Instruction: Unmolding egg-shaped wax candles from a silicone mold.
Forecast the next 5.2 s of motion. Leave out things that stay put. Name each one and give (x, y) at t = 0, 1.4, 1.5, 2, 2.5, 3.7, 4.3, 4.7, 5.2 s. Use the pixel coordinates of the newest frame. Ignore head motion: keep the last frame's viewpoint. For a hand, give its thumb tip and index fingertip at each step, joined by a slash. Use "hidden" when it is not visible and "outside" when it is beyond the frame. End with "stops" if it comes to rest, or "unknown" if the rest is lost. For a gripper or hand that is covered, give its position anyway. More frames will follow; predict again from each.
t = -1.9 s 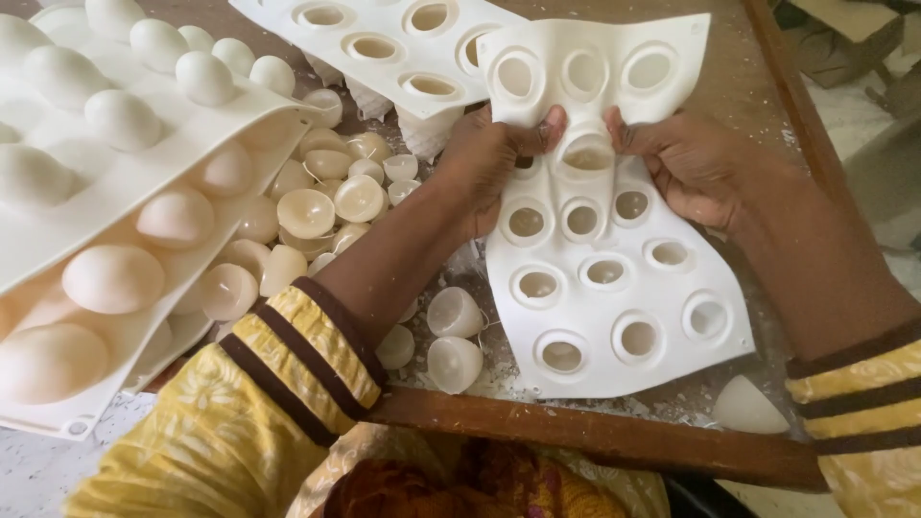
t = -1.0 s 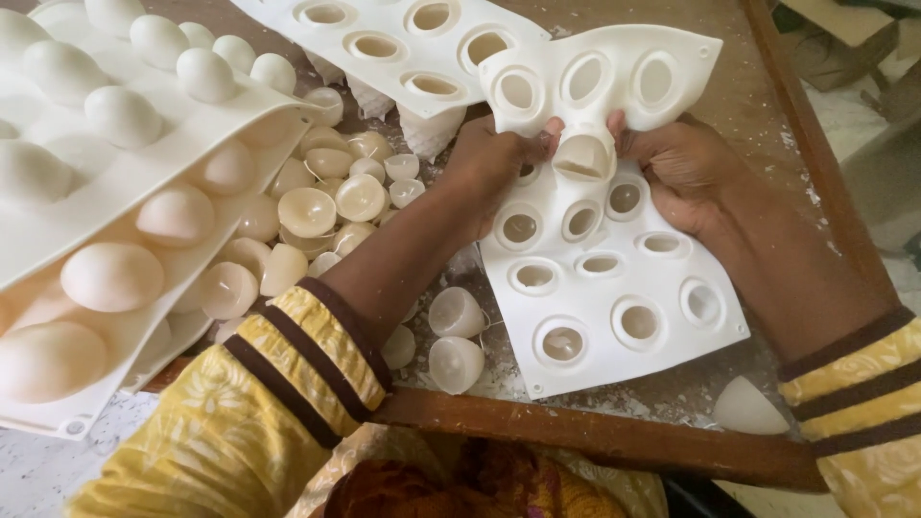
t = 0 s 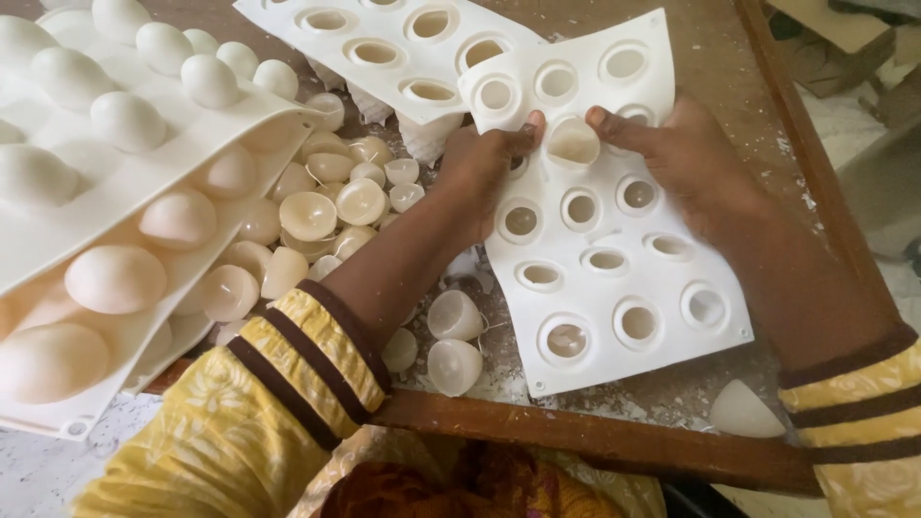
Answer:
white 15-cavity silicone mold: (597, 216) (590, 235) (589, 232) (591, 239) (598, 226) (595, 222) (598, 224) (596, 224) (597, 232)
half-egg wax candle: (573, 144) (580, 142) (588, 135) (529, 215) (506, 240) stops
left hand: (544, 119)/(540, 129) (539, 127)/(531, 134) (536, 129)/(527, 130) (540, 127)/(535, 133) (560, 137)/(547, 128) (544, 127)/(549, 124) stops
right hand: (594, 113)/(612, 108) (555, 153)/(601, 116) (564, 148)/(609, 114) (546, 193)/(537, 191) (591, 121)/(591, 127) (593, 157)/(587, 125) (572, 177)/(563, 169) (562, 181)/(566, 159) (536, 205)/(527, 204)

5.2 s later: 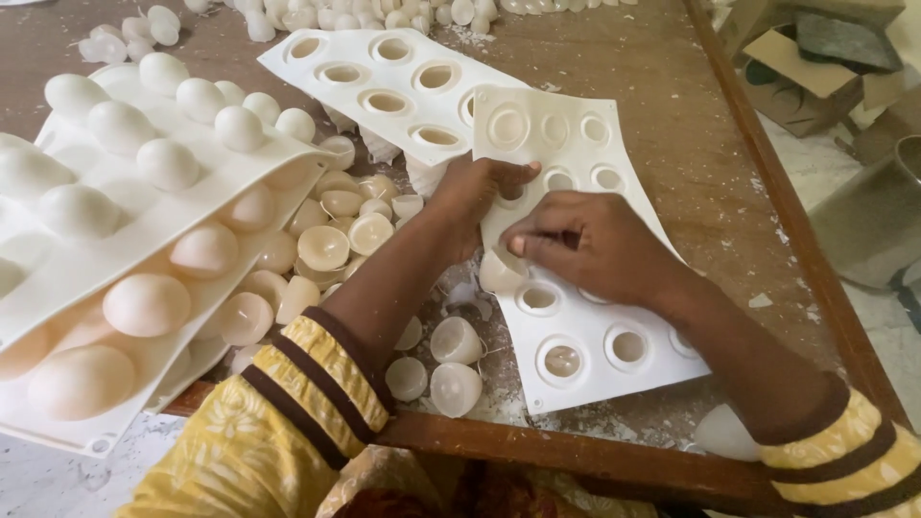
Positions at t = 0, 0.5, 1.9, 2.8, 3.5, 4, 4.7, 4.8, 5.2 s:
half-egg wax candle: (502, 270) (481, 300) stops
left hand: (532, 166)/(522, 176) (538, 160)/(527, 169) (537, 162)/(528, 155) (544, 183)/(537, 167) (553, 217)/(550, 197) (541, 207)/(545, 182) (533, 210)/(535, 182) (532, 210)/(536, 181) (512, 178)/(522, 173)
right hand: (525, 236)/(516, 234) (579, 178)/(574, 164) (582, 178)/(574, 173) (581, 201)/(578, 198) (584, 206)/(579, 200) (586, 197)/(580, 191) (578, 198)/(563, 199) (576, 204)/(562, 206) (577, 200)/(567, 206)

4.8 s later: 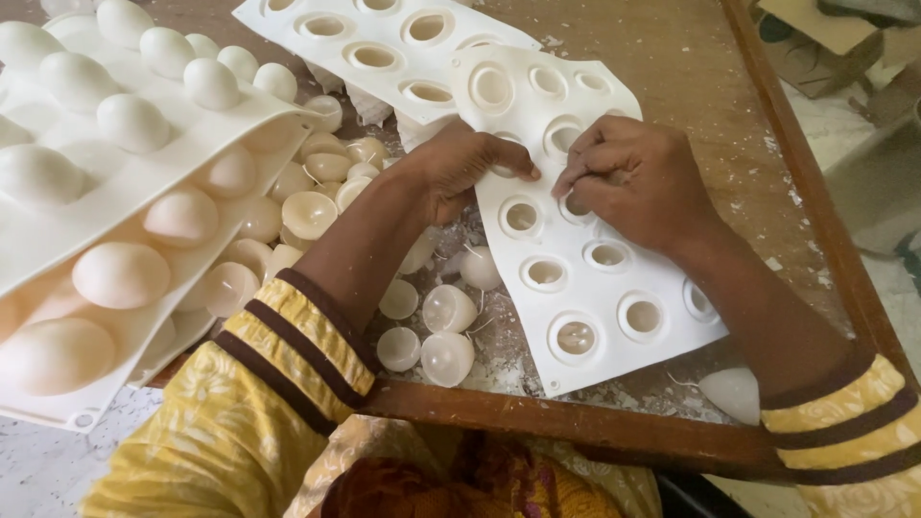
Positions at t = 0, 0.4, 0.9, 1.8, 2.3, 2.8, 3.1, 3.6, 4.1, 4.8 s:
white 15-cavity silicone mold: (583, 227) (584, 224) (585, 224) (600, 233) (602, 234) (611, 236) (607, 236) (600, 231) (601, 227) (629, 237)
half-egg wax candle: hidden (510, 148) (520, 142) (542, 151) (545, 157) (548, 155) (544, 157) (537, 153) (543, 146) (580, 176)
left hand: (535, 176)/(540, 145) (514, 142)/(525, 137) (516, 97)/(532, 129) (542, 115)/(543, 142) (530, 118)/(531, 120) (519, 132)/(525, 135) (527, 134)/(533, 148) (525, 110)/(536, 119) (552, 173)/(553, 145) (576, 212)/(585, 172)
right hand: (581, 170)/(567, 172) (582, 166)/(572, 172) (547, 169)/(557, 110) (557, 155)/(573, 117) (548, 197)/(565, 121) (566, 191)/(561, 137) (566, 188)/(556, 142) (556, 185)/(562, 127) (570, 152)/(580, 117) (548, 165)/(564, 54)

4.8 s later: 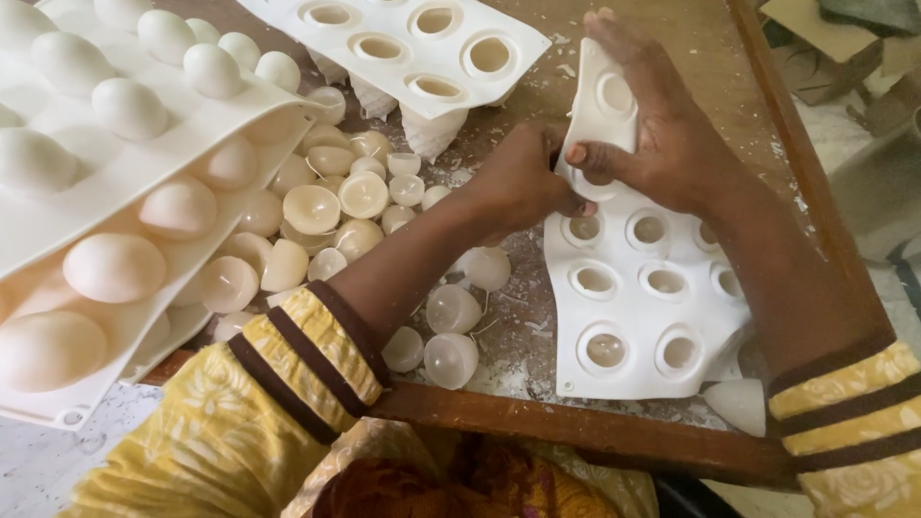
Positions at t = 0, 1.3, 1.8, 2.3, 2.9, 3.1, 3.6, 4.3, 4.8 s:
white 15-cavity silicone mold: (643, 237) (636, 250) (612, 268) (598, 269) (585, 256) (586, 253) (585, 260) (584, 255) (581, 251)
half-egg wax candle: (596, 174) (612, 158) (627, 151) (621, 163) (582, 140) (583, 139) (596, 144) (645, 133) (554, 183)
half-egg wax candle: hidden (733, 237) (680, 300) (662, 300) (666, 247) (668, 249) (670, 254) (660, 241) (658, 239)
left hand: (590, 210)/(600, 170) (617, 186)/(590, 171) (613, 192)/(617, 168) (598, 195)/(592, 171) (562, 173)/(560, 144) (556, 140)/(559, 146) (557, 126)/(555, 160) (545, 131)/(530, 146) (547, 138)/(535, 152)
right hand: (566, 162)/(586, 48) (611, 139)/(612, 139) (636, 120)/(625, 136) (629, 121)/(604, 137) (578, 182)/(580, 117) (580, 175)/(583, 119) (589, 170)/(599, 131) (636, 137)/(648, 132) (561, 196)/(566, 168)

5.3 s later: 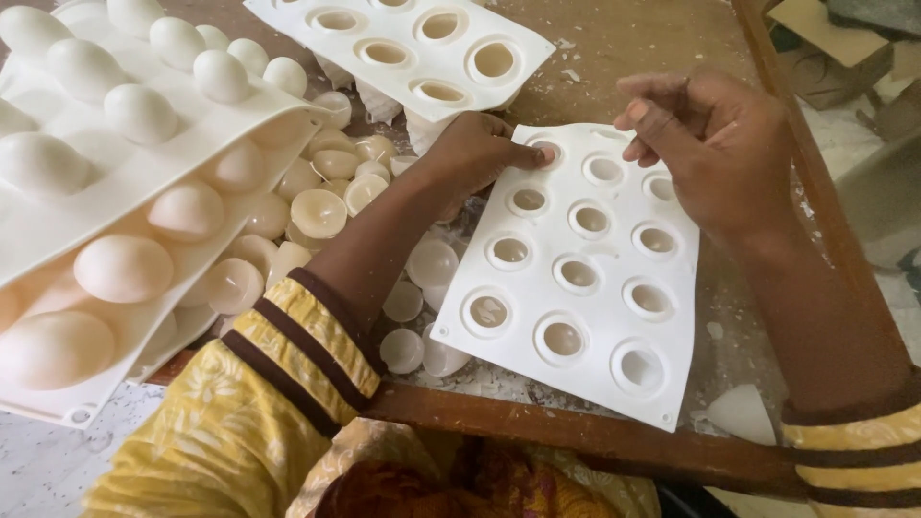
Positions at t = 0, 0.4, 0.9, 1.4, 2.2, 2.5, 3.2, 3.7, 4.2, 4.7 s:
white 15-cavity silicone mold: (581, 250) (580, 242) (579, 239) (582, 237) (579, 235) (603, 207) (602, 220) (608, 250) stops
half-egg wax candle: (655, 240) (650, 234) (647, 233) (652, 233) (650, 229) (647, 172) (633, 164) (632, 172) (615, 184) (621, 172)
left hand: (550, 157)/(529, 160) (538, 150)/(519, 149) (537, 136)/(484, 140) (538, 160)/(528, 148) (529, 134)/(474, 184) (517, 176)/(474, 194) (610, 135)/(576, 114) (591, 232)/(585, 176) (591, 226)/(584, 173) (600, 216)/(594, 154)
right hand: (633, 114)/(627, 96) (621, 138)/(618, 125) (618, 197)/(612, 180) (613, 189)/(609, 177) (662, 246)/(688, 271) (667, 182)/(671, 194) (634, 204)/(646, 165) (635, 210)/(648, 157) (630, 200)/(634, 200) (634, 165)/(623, 173)

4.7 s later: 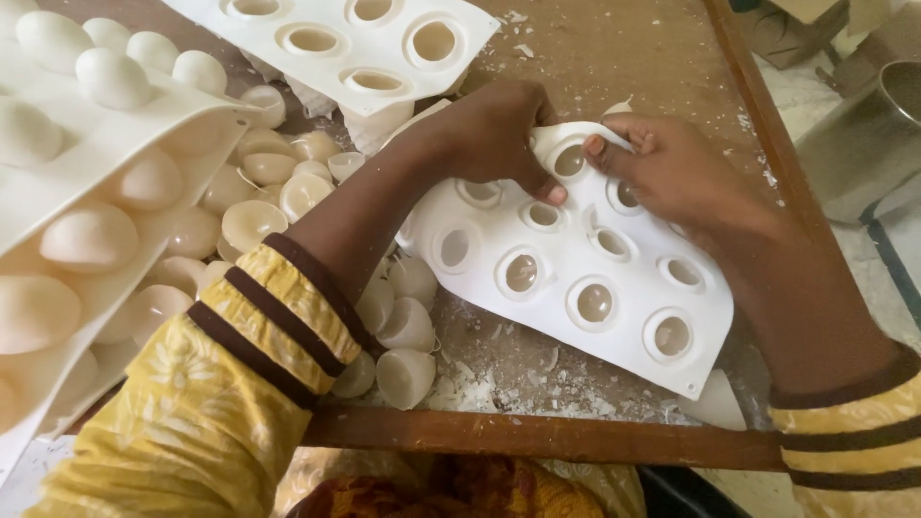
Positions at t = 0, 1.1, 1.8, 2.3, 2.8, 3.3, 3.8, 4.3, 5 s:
white 15-cavity silicone mold: (561, 237) (569, 235) (572, 230) (574, 229) (579, 234) (577, 233) (580, 234) (577, 235) (565, 237)
half-egg wax candle: (570, 160) (595, 146) (601, 152) (610, 155) (613, 155) (604, 148) (601, 146) (705, 120) hidden
left hand: (551, 208)/(541, 140) (571, 202)/(577, 149) (578, 200)/(586, 145) (588, 204)/(588, 150) (595, 211)/(588, 145) (587, 205)/(587, 127) (592, 200)/(567, 150) (581, 210)/(576, 145) (543, 203)/(531, 140)
right hand: (581, 152)/(572, 160) (621, 113)/(603, 125) (604, 127)/(585, 136) (598, 144)/(579, 136) (593, 151)/(569, 163) (581, 160)/(561, 167) (645, 97)/(603, 125) (687, 105)/(682, 115) (583, 205)/(593, 142)

